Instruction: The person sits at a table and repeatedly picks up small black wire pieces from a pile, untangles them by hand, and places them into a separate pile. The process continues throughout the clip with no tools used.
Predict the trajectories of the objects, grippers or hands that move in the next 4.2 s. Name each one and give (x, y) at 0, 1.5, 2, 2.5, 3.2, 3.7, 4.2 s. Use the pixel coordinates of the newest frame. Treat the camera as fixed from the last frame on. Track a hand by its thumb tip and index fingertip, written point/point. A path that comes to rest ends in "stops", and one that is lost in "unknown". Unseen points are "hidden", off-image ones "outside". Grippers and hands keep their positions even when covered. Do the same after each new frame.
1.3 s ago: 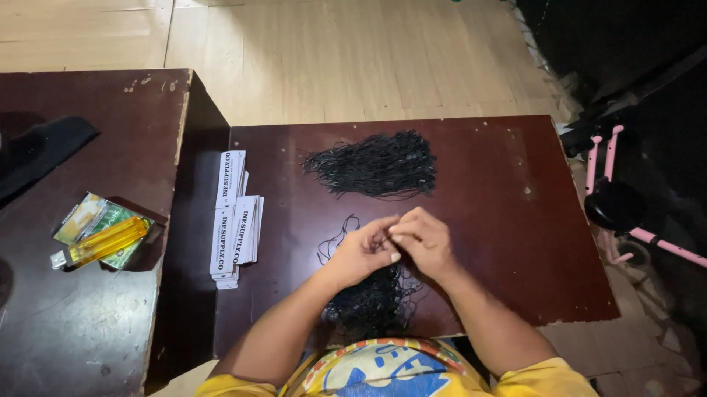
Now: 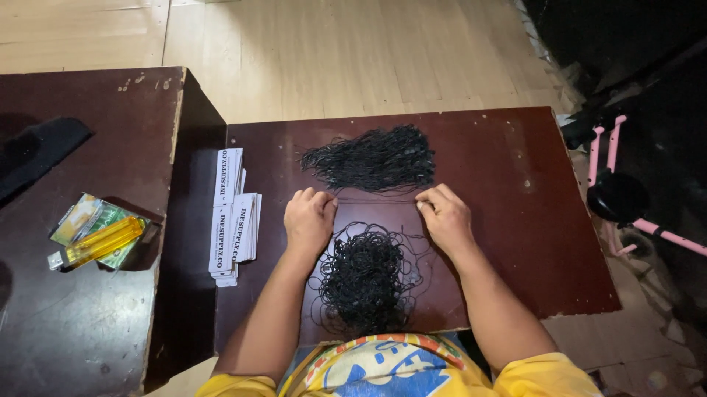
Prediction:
left hand: (335, 203)/(331, 203) (339, 214)/(340, 211) (345, 213)/(340, 204) (348, 214)/(338, 191) (349, 214)/(337, 188) (354, 214)/(355, 202) (368, 235)/(362, 231)
right hand: (421, 204)/(418, 201) (429, 210)/(418, 208) (428, 205)/(421, 197) (421, 206)/(420, 189) (407, 217)/(399, 207) (384, 251)/(383, 246) (383, 243)/(380, 243)

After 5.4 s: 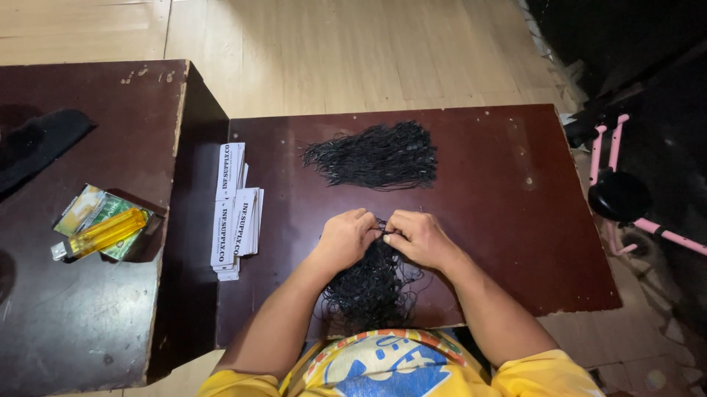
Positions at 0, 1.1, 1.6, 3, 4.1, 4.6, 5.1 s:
left hand: (378, 233)/(371, 229) (378, 228)/(382, 215) (377, 229)/(390, 202) (383, 231)/(380, 230) (386, 239)/(385, 226) (383, 225)/(378, 227) (386, 229)/(381, 233)
right hand: (385, 237)/(390, 235) (377, 237)/(380, 235) (383, 231)/(383, 230) (387, 225)/(387, 225) (385, 226)/(385, 229) (390, 220)/(385, 217) (385, 230)/(384, 225)

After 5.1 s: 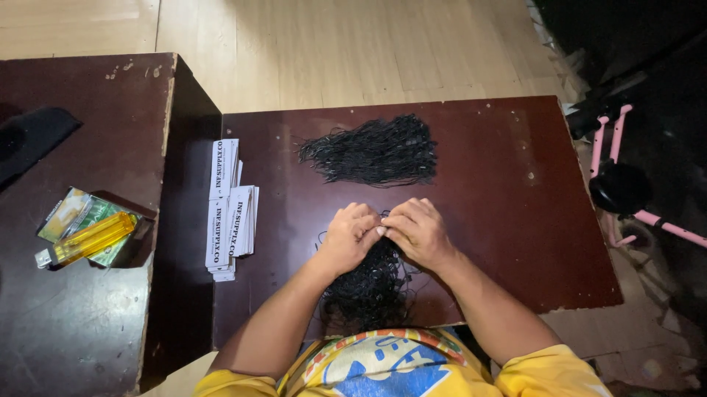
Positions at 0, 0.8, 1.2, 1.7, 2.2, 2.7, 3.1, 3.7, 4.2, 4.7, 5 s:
thin black wire piece: (382, 224) (384, 219) (383, 223) (381, 224) (382, 224) (398, 215) (397, 224) (408, 206) (380, 192) stops
left hand: (384, 228)/(380, 232) (373, 214)/(382, 215) (377, 223)/(379, 221) (382, 226)/(385, 220) (384, 230)/(385, 208) (384, 227)/(384, 220) (389, 238)/(391, 233) (371, 220)/(372, 220) (335, 196)/(331, 193) (336, 199)/(335, 194) (341, 202)/(340, 196)
right hand: (383, 230)/(383, 224) (395, 211)/(395, 213) (385, 223)/(385, 223) (378, 232)/(382, 224) (381, 227)/(385, 230) (420, 197)/(418, 196) (408, 204)/(407, 208) (455, 179)/(455, 173) (427, 190)/(427, 187) stops

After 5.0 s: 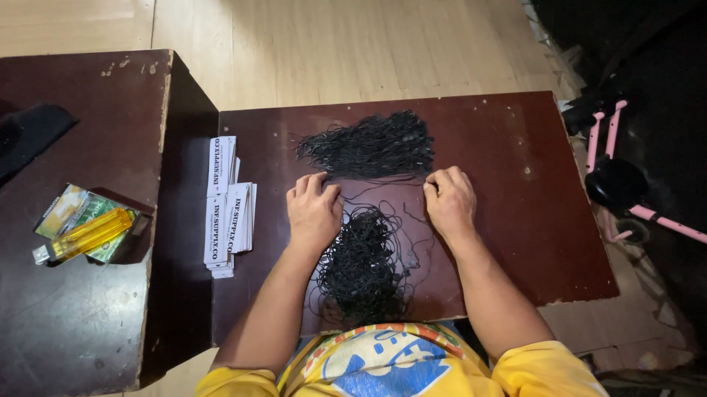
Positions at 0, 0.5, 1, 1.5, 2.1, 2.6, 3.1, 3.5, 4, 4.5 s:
left hand: (339, 198)/(338, 191) (340, 197)/(340, 184) (370, 218)/(372, 207) (368, 214)/(361, 193) (364, 209)/(360, 194) (370, 222)/(363, 217) (369, 220)/(365, 215) (369, 219)/(365, 214) (370, 211)/(369, 203) (388, 236)/(390, 209)
right hand: (427, 186)/(430, 183) (428, 186)/(431, 179) (423, 197)/(414, 195) (414, 194)/(409, 185) (401, 205)/(393, 197) (382, 230)/(384, 227) (387, 221)/(382, 221) (390, 216)/(385, 221) (388, 224)/(390, 221) (385, 224)/(380, 225)

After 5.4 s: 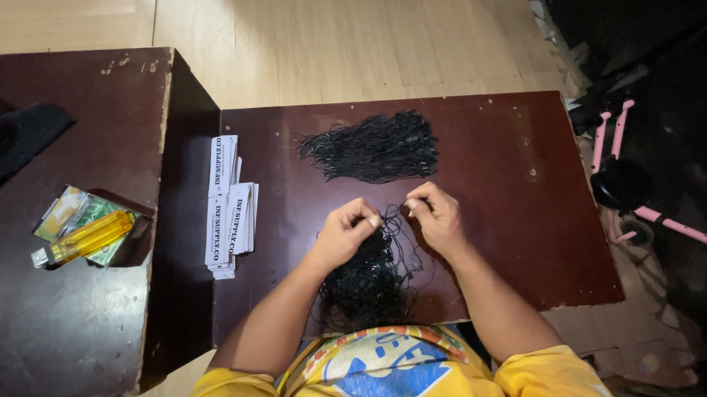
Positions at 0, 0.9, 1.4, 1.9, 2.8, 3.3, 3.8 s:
thin black wire piece: (393, 212) (376, 188) (379, 192) (381, 196) (381, 193) (380, 182) hidden
left hand: (378, 220)/(377, 223) (328, 186)/(329, 191) (337, 197)/(325, 197) (336, 194)/(330, 191) (340, 208)/(342, 195) (337, 201)/(338, 186) (385, 220)/(374, 188)
right hand: (411, 198)/(408, 198) (425, 187)/(421, 182) (422, 191)/(423, 187) (435, 187)/(430, 182) (439, 194)/(427, 189) (435, 191)/(422, 183) (387, 213)/(384, 187)

